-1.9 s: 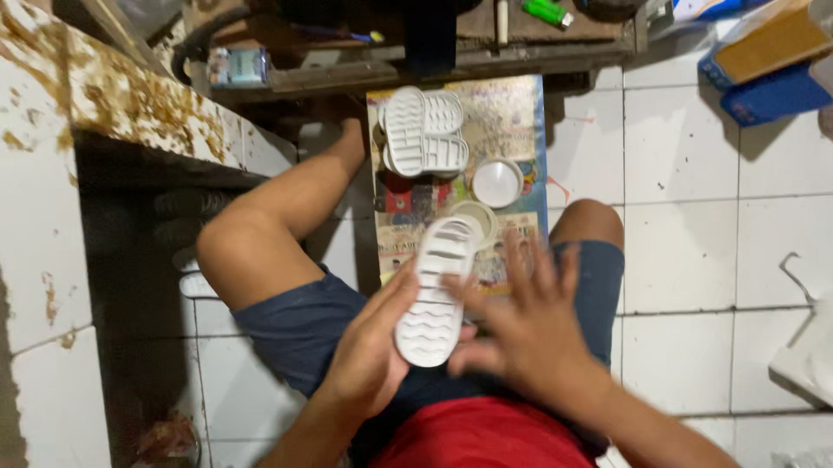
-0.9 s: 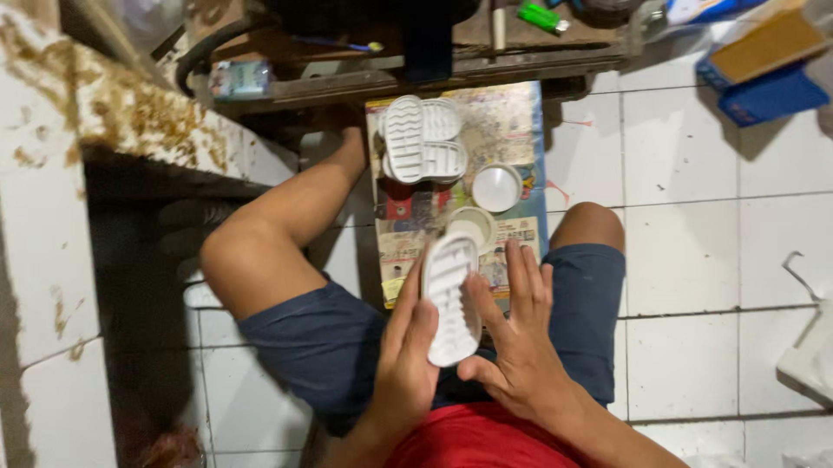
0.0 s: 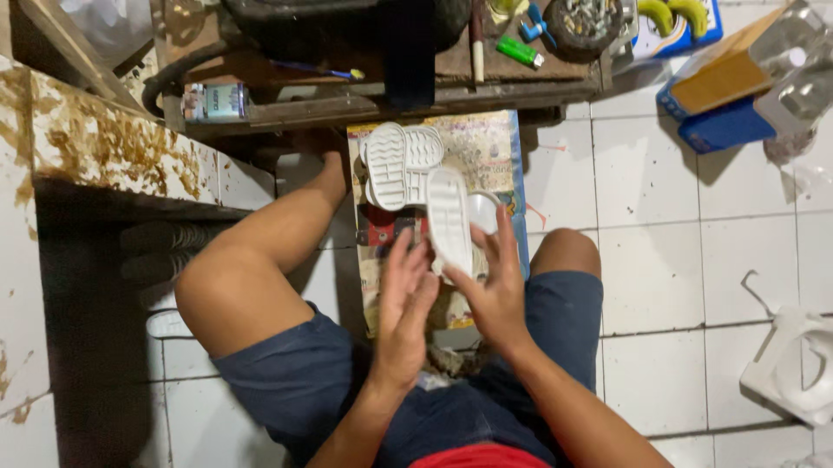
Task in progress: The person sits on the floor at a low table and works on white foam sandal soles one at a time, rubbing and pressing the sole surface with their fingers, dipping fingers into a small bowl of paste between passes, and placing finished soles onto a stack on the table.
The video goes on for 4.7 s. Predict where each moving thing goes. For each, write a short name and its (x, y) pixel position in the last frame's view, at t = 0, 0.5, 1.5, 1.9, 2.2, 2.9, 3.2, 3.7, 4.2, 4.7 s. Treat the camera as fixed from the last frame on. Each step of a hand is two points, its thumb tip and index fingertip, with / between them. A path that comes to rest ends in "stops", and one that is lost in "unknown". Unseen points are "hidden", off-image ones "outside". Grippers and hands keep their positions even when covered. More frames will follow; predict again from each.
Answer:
white foam sandal sole: (449, 221) (427, 165) stops
stack of white foam soles: (171, 325) (171, 325) (171, 325) (166, 290) (162, 261) (170, 322) (199, 333) (388, 254) (394, 270) (393, 264)
white foam sandal sole: hidden hidden hidden hidden hidden hidden hidden hidden (394, 268) (417, 330)
left hand: (425, 281)/(414, 240) (375, 290)/(387, 302) (150, 286)/(167, 293) (311, 104)/(306, 111) (315, 109)/(310, 109) (156, 315)/(177, 297) (197, 390)/(202, 336) (389, 275)/(382, 266) (382, 284)/(370, 264) (418, 356)/(415, 296)
right hand: (447, 271)/(503, 207) (414, 210)/(452, 150) (446, 273)/(469, 219) (522, 281)/(547, 245) (531, 284)/(556, 248) (529, 286)/(550, 249) (503, 280)/(518, 248) (463, 292)/(469, 257) (447, 287)/(451, 252) (472, 291)/(476, 282)

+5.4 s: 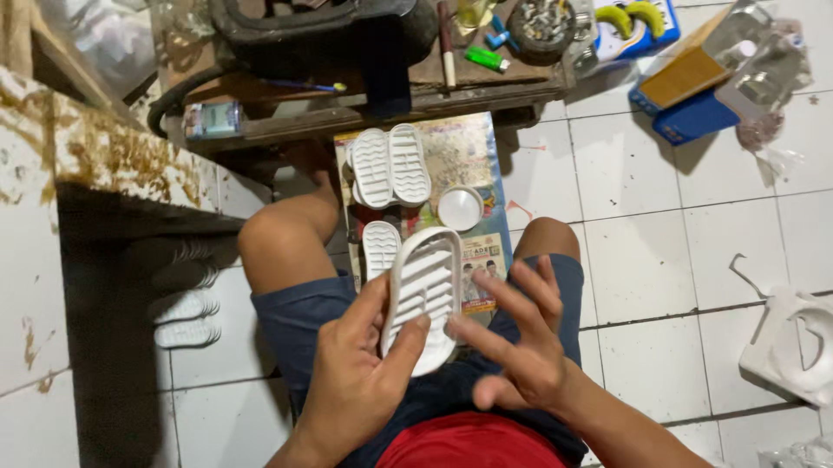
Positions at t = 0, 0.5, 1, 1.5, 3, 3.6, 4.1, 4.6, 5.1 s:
white foam sandal sole: (423, 300) (443, 269) (347, 312) (413, 334) (376, 279) (417, 298) (415, 304) (401, 307) (414, 339)
left hand: (424, 324)/(422, 276) (418, 303)/(411, 249) (348, 307)/(353, 273) (418, 364)/(418, 294) (402, 309)/(368, 258) (386, 282)/(412, 246) (384, 284)/(408, 251) (369, 323)/(384, 273) (383, 332)/(405, 301)
right hand: (481, 398)/(460, 317) (475, 367)/(428, 323) (441, 280)/(441, 249) (481, 405)/(444, 311) (437, 410)/(437, 328) (406, 396)/(414, 298) (396, 368)/(409, 272) (431, 376)/(431, 285) (405, 376)/(411, 293)

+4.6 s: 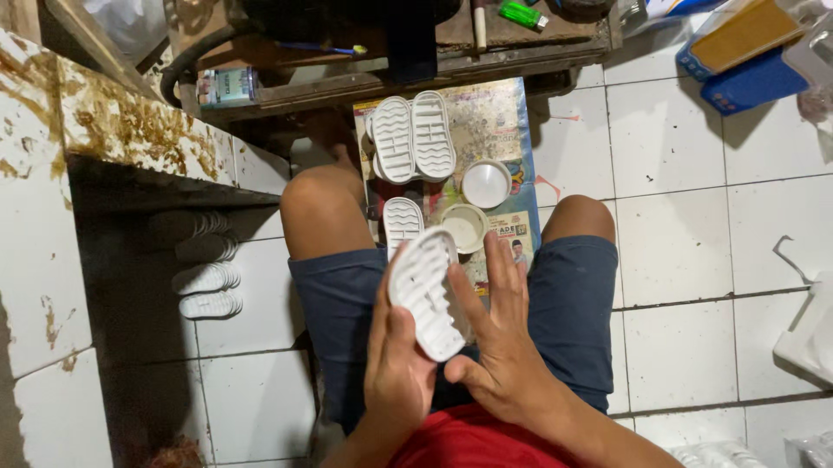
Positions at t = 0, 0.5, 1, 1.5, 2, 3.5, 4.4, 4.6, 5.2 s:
white foam sandal sole: (428, 294) (440, 325) (441, 251) (409, 114) stops
white foam sandal sole: hidden hidden hidden (407, 244) (412, 241) (438, 261) (451, 329) (467, 332) (468, 275)
left hand: (391, 306)/(406, 252) (404, 314)/(427, 280) (430, 233)/(455, 234) (366, 88)/(360, 75) (413, 251)/(386, 213) (407, 295)/(396, 240) (453, 344)/(451, 284) (470, 343)/(464, 284) (462, 298)/(443, 242)
right hand: (457, 364)/(457, 266) (428, 360)/(435, 274) (535, 221)/(515, 193) (446, 120)/(468, 99) (459, 271)/(460, 232) (483, 323)/(455, 303) (513, 380)/(483, 292) (514, 391)/(485, 296) (509, 393)/(490, 302)

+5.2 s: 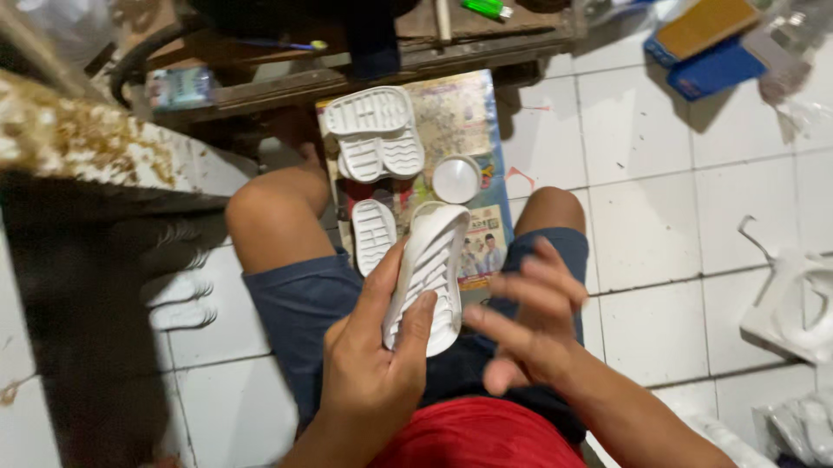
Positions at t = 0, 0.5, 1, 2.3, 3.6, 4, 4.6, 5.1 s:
white foam sandal sole: (427, 278) (350, 262) (348, 281) (410, 292) (424, 286) (382, 165) (378, 155) (378, 155)
white foam sandal sole: hidden hidden hidden hidden hidden (382, 246) (382, 242) (379, 273)
left hand: (425, 300)/(404, 243) (385, 282)/(338, 241) (376, 297)/(320, 247) (383, 277)/(401, 246) (387, 258)/(415, 247) (353, 163)/(340, 147) (387, 246)/(356, 203) (377, 276)/(377, 242)
right hand: (476, 393)/(458, 301) (429, 360)/(429, 289) (454, 371)/(418, 307) (398, 345)/(406, 252) (487, 247)/(477, 213) (426, 164)/(440, 136) (431, 259)/(433, 224) (450, 268)/(459, 252)

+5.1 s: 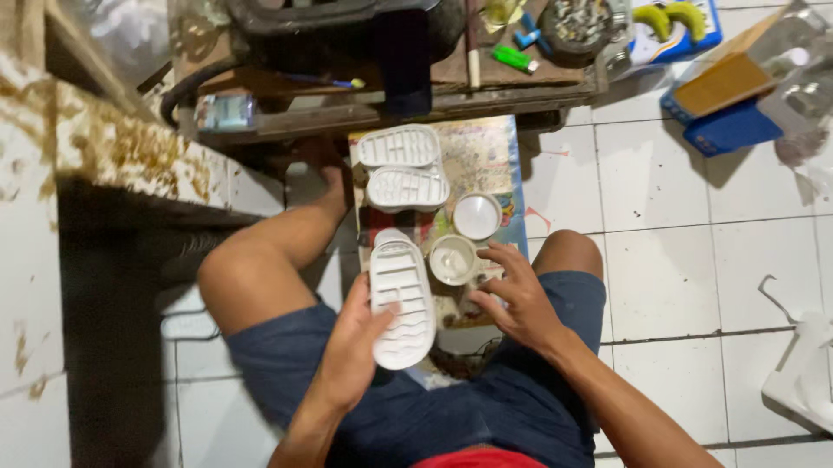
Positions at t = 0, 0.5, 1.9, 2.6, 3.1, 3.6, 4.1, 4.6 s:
white foam sandal sole: (401, 303) (453, 365) (394, 343) (447, 347) (448, 304) (420, 306) (445, 325) (414, 311)
left hand: (398, 306)/(400, 272) (454, 380)/(458, 319) (404, 366)/(395, 299) (447, 370)/(446, 301) (453, 330)/(439, 266) (428, 333)/(396, 277) (407, 314)/(435, 270) (389, 302)/(413, 265)
right hand: (468, 303)/(477, 288) (506, 443)/(477, 336) (471, 320)/(481, 303) (496, 440)/(478, 353) (490, 437)/(476, 359) (485, 440)/(461, 365) (425, 417)/(445, 311) (410, 413)/(426, 305)

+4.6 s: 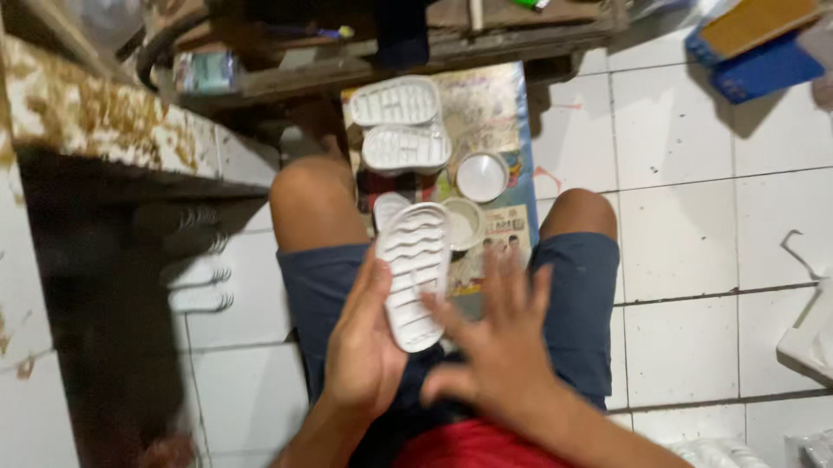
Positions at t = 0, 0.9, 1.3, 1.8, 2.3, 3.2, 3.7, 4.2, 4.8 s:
white foam sandal sole: (414, 276) (440, 321) (403, 273) (406, 144) (380, 126) stops
white foam sandal sole: hidden (397, 232) (397, 232) (397, 232) (406, 223) (432, 318) (416, 277) (317, 275) (442, 334)
left hand: (387, 268)/(413, 228) (406, 326)/(427, 285) (365, 262)/(404, 233) (392, 196)/(385, 177) (415, 239)/(387, 193) (442, 338)/(436, 278) (435, 298)/(419, 249) (319, 272)/(304, 237) (441, 351)/(446, 294)
right hand: (415, 380)/(429, 269) (438, 384)/(426, 296) (426, 395)/(421, 315) (408, 186)/(471, 121) (404, 205)/(443, 143) (495, 359)/(476, 284) (445, 383)/(452, 302) (449, 252)/(454, 214) (507, 378)/(483, 293)

